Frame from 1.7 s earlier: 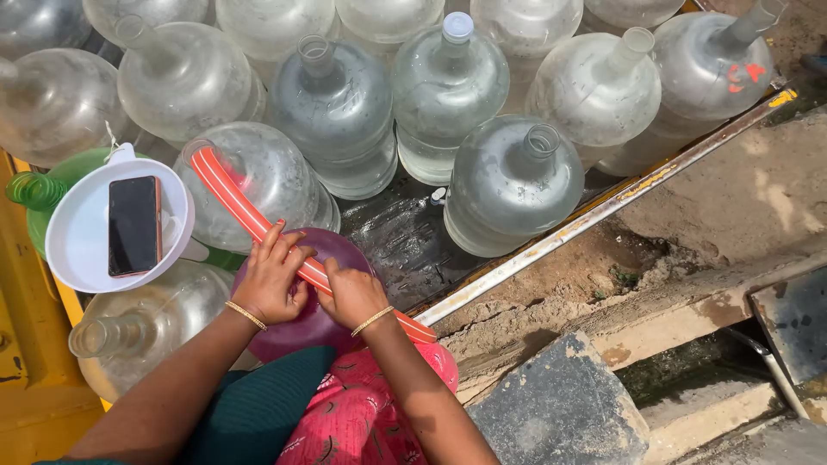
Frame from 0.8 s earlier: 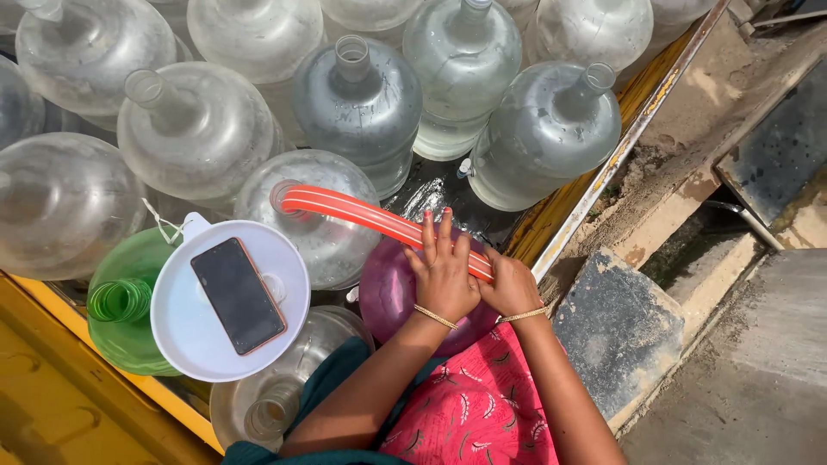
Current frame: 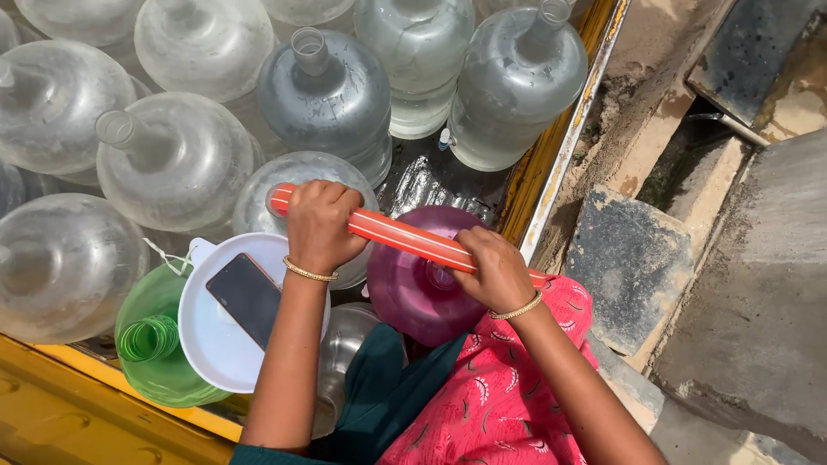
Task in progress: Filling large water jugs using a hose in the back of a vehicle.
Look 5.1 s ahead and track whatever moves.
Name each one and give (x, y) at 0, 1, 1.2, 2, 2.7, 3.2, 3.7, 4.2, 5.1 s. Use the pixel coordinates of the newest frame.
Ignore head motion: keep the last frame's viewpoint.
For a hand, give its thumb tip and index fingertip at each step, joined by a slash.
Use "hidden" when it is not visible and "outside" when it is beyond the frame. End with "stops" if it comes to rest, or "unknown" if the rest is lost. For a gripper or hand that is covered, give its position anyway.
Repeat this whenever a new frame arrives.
orange hose with white stripes: (420, 243) (397, 227) (397, 226) (397, 222) (389, 226) stops
left hand: (369, 218)/(359, 208) (317, 205)/(299, 203) (323, 201)/(303, 201) (323, 198)/(312, 193) (319, 203)/(302, 201) (314, 206)/(300, 201) (314, 203)/(297, 200) (316, 200)/(301, 198) (316, 197)/(301, 195)
right hand: (455, 270)/(462, 248) (432, 250)/(434, 241) (433, 248)/(436, 241) (420, 249)/(434, 246) (412, 254)/(424, 249) (407, 250)/(423, 248) (410, 251)/(420, 233) (419, 246)/(429, 233) (420, 244)/(431, 235)

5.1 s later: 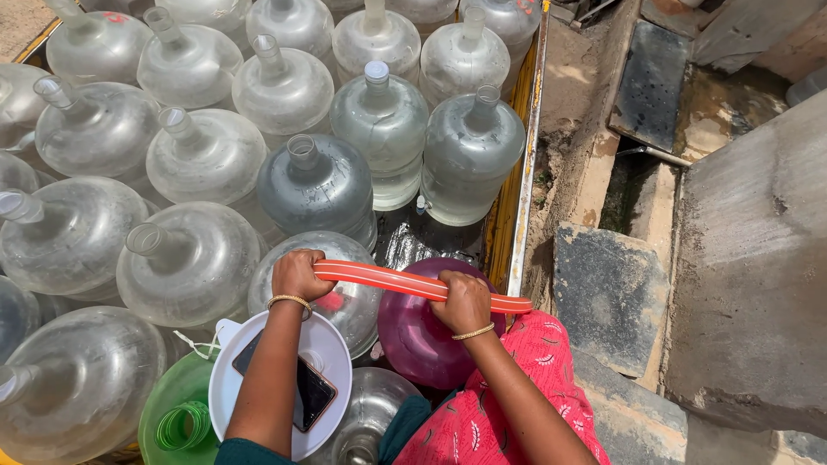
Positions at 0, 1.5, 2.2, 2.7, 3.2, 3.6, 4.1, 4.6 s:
right hand: (435, 293)/(442, 284) (433, 317)/(444, 297) (433, 316)/(441, 299) (435, 303)/(446, 292) stops

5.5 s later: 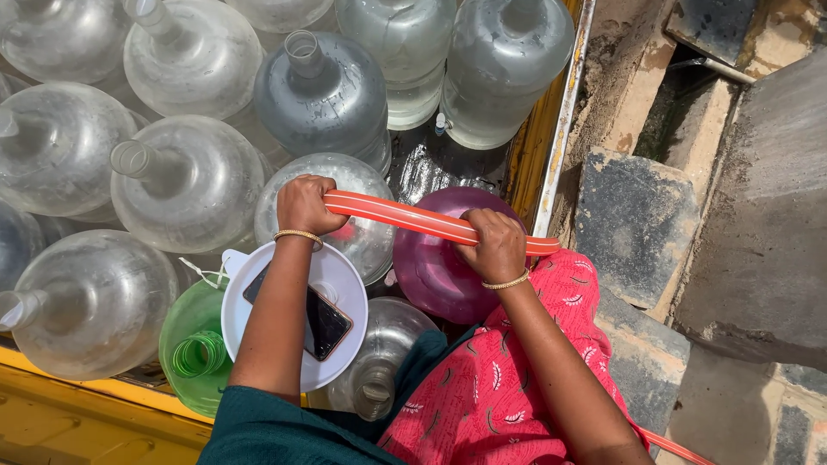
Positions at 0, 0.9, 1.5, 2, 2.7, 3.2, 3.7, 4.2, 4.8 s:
orange hose with white stripes: (426, 221) (433, 229) stops

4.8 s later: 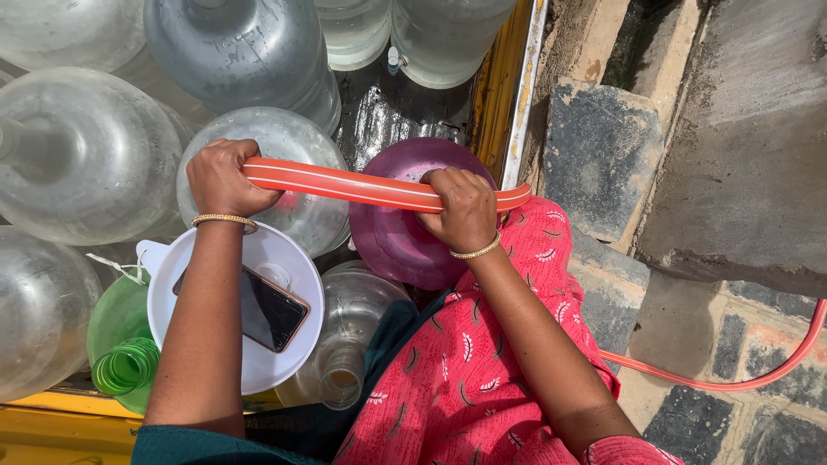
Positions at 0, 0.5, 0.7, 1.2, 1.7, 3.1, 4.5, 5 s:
left hand: (280, 175)/(255, 175) (281, 175)/(258, 174) (283, 174)/(258, 173) (292, 170)/(260, 176) (295, 165)/(262, 176) (287, 165)/(261, 167) stops

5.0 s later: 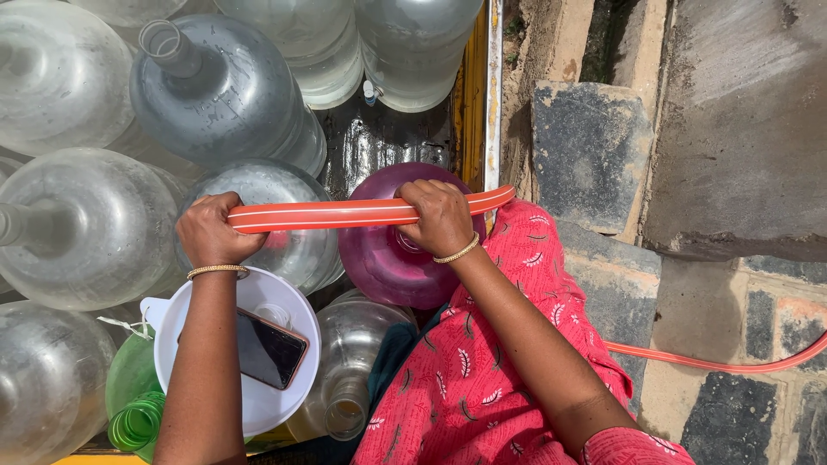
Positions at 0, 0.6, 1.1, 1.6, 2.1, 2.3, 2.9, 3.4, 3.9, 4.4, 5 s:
orange hose with white stripes: (367, 213) (367, 213) (367, 214) (365, 213) (360, 208) (289, 179) (174, 224) (182, 228) (229, 220) (286, 214) (297, 215)
left hand: (267, 213)/(242, 220) (265, 218)/(243, 221) (266, 219)/(243, 222) (263, 219)/(242, 222) (271, 201)/(244, 213) (160, 178)/(125, 195) outside (24, 218)/outside (75, 222)/(55, 223) (64, 222)/(44, 213) (132, 241)/(134, 220)

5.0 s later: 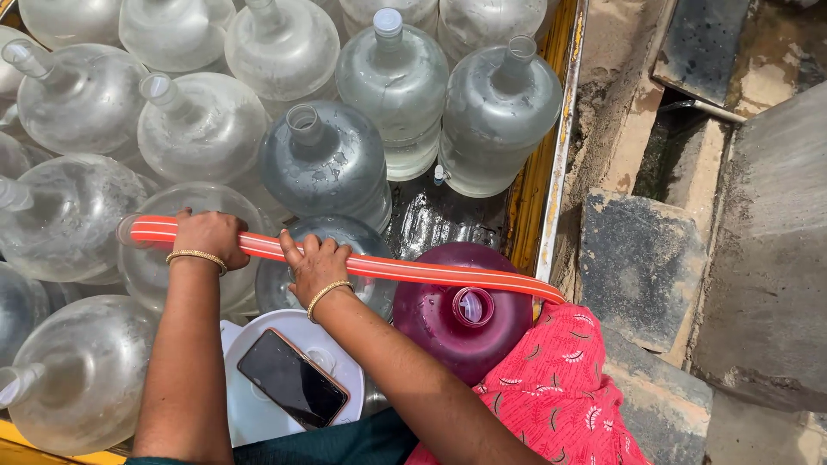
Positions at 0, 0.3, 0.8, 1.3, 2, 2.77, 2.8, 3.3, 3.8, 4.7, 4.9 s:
left hand: (234, 255)/(241, 238) (239, 249)/(244, 235) (240, 248)/(244, 236) (245, 251)/(245, 243) (246, 254)/(245, 243) (248, 237)/(242, 234) (248, 238)/(242, 234) (250, 236)/(243, 234) (248, 232)/(243, 230) (289, 232)/(283, 226) (291, 224)/(286, 228)
right hand: (289, 291)/(282, 231) (294, 286)/(286, 226) (293, 288)/(286, 227) (294, 292)/(286, 230) (297, 295)/(290, 230) (299, 292)/(290, 228) (300, 292)/(290, 228) (297, 302)/(288, 231) (302, 291)/(291, 222) stops

